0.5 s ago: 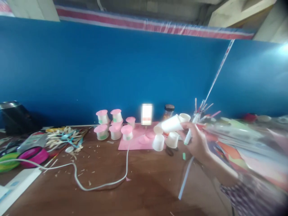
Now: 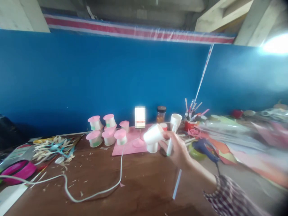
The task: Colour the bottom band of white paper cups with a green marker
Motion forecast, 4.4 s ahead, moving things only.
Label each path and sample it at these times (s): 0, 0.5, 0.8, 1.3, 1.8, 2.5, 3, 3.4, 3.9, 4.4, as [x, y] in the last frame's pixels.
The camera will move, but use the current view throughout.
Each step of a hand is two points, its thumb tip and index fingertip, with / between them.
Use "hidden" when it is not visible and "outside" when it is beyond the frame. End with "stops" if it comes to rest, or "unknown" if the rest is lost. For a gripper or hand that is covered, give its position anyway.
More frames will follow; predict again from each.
white paper cup: [153, 134] [156, 131] [145, 147] [140, 161] [135, 155] [135, 156] [136, 157] [136, 156] [138, 155] [139, 155]
white marker with green end: [171, 140] [174, 138] [163, 149] [156, 160] [161, 158] [157, 170] [155, 170] [158, 168] stops
right hand: [163, 142]/[163, 136] [163, 138]/[164, 131] [156, 148]/[154, 143] [150, 160]/[146, 155] [156, 155]/[153, 147] [151, 168]/[147, 165] [149, 168]/[146, 165] [152, 165]/[150, 162] [153, 163]/[152, 156] [152, 167]/[150, 157]

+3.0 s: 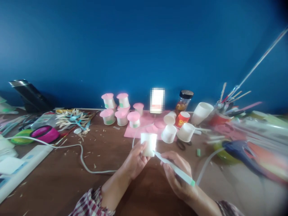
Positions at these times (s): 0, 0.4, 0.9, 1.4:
white marker with green end: [175, 168] [179, 168] [180, 164] [178, 165]
left hand: [146, 141]/[149, 140] [149, 144]/[149, 140] [155, 149]/[146, 132] [155, 149]/[148, 137]
right hand: [166, 163]/[163, 159] [171, 161]/[168, 157] [171, 158]/[171, 150] [169, 162]/[169, 151]

